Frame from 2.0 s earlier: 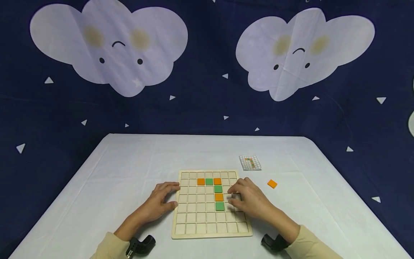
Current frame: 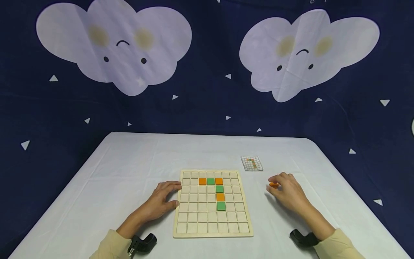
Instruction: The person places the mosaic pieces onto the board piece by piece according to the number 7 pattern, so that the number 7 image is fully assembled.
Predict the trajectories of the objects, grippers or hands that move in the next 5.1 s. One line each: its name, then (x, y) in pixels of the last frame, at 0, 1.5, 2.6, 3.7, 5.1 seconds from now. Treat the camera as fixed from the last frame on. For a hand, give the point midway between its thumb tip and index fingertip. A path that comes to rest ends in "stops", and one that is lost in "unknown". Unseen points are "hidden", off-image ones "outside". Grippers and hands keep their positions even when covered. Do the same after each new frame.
orange square mosaic tile: (274, 185) (274, 185) (272, 183) (250, 188) (232, 198)
right hand: (269, 185) (278, 187) (277, 184) (255, 190) (236, 199)

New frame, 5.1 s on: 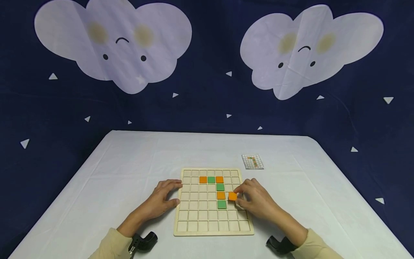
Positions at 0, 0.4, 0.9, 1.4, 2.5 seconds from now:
orange square mosaic tile: (232, 196) (228, 203) (226, 209) (224, 212) (223, 214)
right hand: (237, 198) (232, 204) (229, 211) (227, 214) (225, 215)

